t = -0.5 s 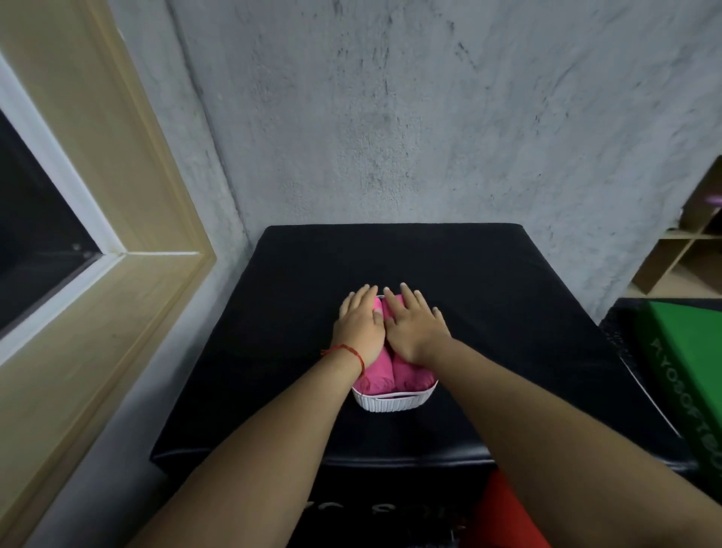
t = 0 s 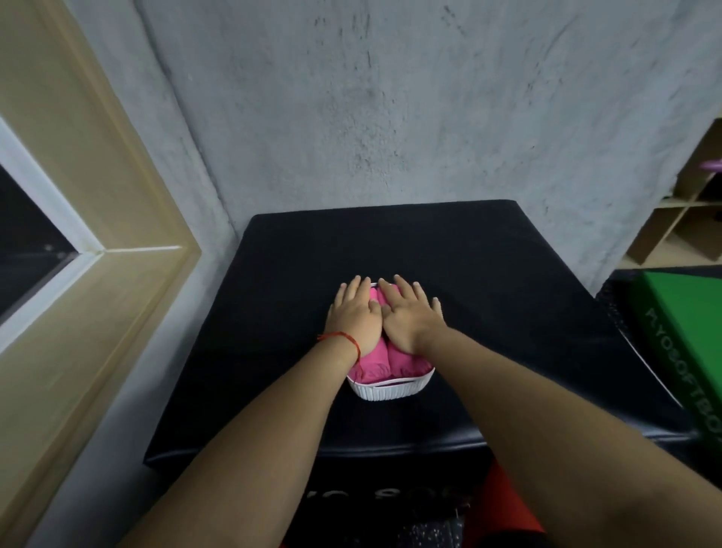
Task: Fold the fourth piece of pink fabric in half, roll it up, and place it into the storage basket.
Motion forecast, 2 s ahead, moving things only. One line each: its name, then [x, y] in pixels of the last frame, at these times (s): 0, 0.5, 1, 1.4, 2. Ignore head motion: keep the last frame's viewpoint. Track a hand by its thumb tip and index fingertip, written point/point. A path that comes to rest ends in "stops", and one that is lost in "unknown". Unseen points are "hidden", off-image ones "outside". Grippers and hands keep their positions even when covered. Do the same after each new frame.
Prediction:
white ribbed basket with pink fabric rolls: [388, 353] [386, 346] [375, 333] [361, 315] [288, 239]
left hand: [371, 299]/[367, 277] [355, 293]/[341, 287] [289, 319]/[297, 329] [262, 341]/[249, 325] [261, 312]/[248, 292]
right hand: [381, 299]/[382, 278] [399, 355]/[411, 381] [394, 349]/[414, 338] [362, 326]/[391, 318] [290, 234]/[315, 237]

